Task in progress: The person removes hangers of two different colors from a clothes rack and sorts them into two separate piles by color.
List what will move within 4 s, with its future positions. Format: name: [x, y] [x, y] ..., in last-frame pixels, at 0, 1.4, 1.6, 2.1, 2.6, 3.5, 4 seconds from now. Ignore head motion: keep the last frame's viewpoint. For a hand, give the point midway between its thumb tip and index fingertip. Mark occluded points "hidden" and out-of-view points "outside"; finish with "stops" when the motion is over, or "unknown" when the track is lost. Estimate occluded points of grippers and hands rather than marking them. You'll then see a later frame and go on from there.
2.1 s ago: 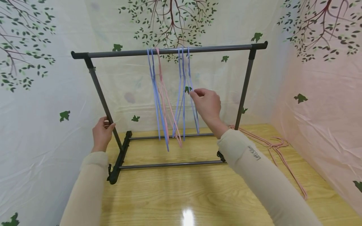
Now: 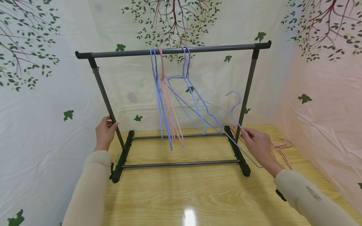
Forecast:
light blue wire hanger: [227, 127] [197, 187] [195, 187] [188, 199] [190, 202] stops
right hand: [242, 130] [215, 184] [212, 183] [206, 187] [207, 190] [219, 137] [213, 108]

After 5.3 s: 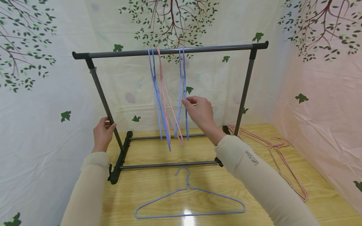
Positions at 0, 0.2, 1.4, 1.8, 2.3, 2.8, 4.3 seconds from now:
blue notched wire hanger: [185, 102] [187, 102] [206, 94] [213, 92] [222, 91] [229, 93] [228, 131]
right hand: [184, 99] [186, 99] [214, 95] [223, 93] [233, 91] [240, 96] [243, 137]

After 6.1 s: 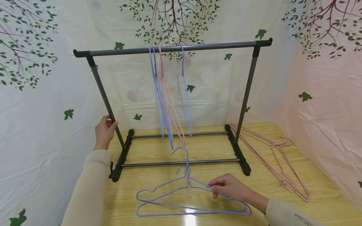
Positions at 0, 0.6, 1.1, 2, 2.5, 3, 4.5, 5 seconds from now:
blue notched wire hanger: [189, 194] [187, 200] [189, 203] stops
light blue wire hanger: [185, 99] [185, 99] [185, 99] [185, 99] [185, 99] [185, 99] [195, 84] [210, 85]
right hand: [210, 187] [207, 191] [209, 191] [210, 139] [197, 106] [182, 93] [207, 86] [225, 86]

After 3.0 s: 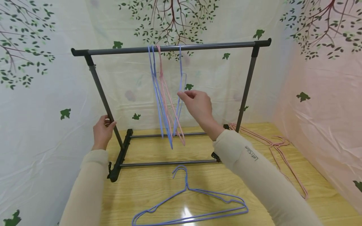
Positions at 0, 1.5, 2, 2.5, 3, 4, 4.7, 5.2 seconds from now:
light blue wire hanger: [180, 99] [194, 84] [210, 85] [226, 95] [223, 130] [196, 187] [187, 196] [187, 199]
right hand: [181, 93] [207, 85] [224, 86] [242, 98] [242, 131] [218, 177] [205, 183] [206, 186]

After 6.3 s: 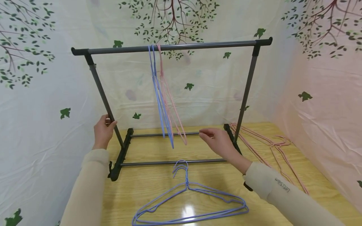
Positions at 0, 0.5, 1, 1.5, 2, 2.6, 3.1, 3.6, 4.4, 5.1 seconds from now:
pink notched wire hanger: [170, 102] [170, 102] [170, 102] [174, 99] [184, 96] [187, 95] [186, 94] [185, 93] [181, 89] [184, 94]
pink wire hanger: [167, 100] [167, 100] [167, 100] [170, 100] [182, 99] [185, 98] [184, 97] stops
right hand: [199, 133] [184, 109] [172, 103] [182, 101] [194, 99] [199, 99] [198, 102] [199, 100] [200, 99] [202, 95]

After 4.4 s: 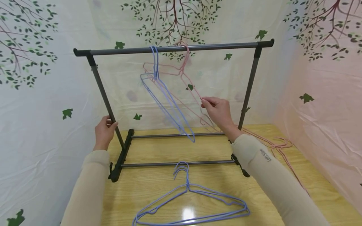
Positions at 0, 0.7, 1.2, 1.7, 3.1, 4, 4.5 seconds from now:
pink notched wire hanger: [183, 90] [186, 95] [186, 95] [186, 95] [185, 92] [193, 111] [200, 124]
right hand: [201, 100] [204, 96] [193, 100] [196, 104] [203, 102] [212, 125] [221, 137]

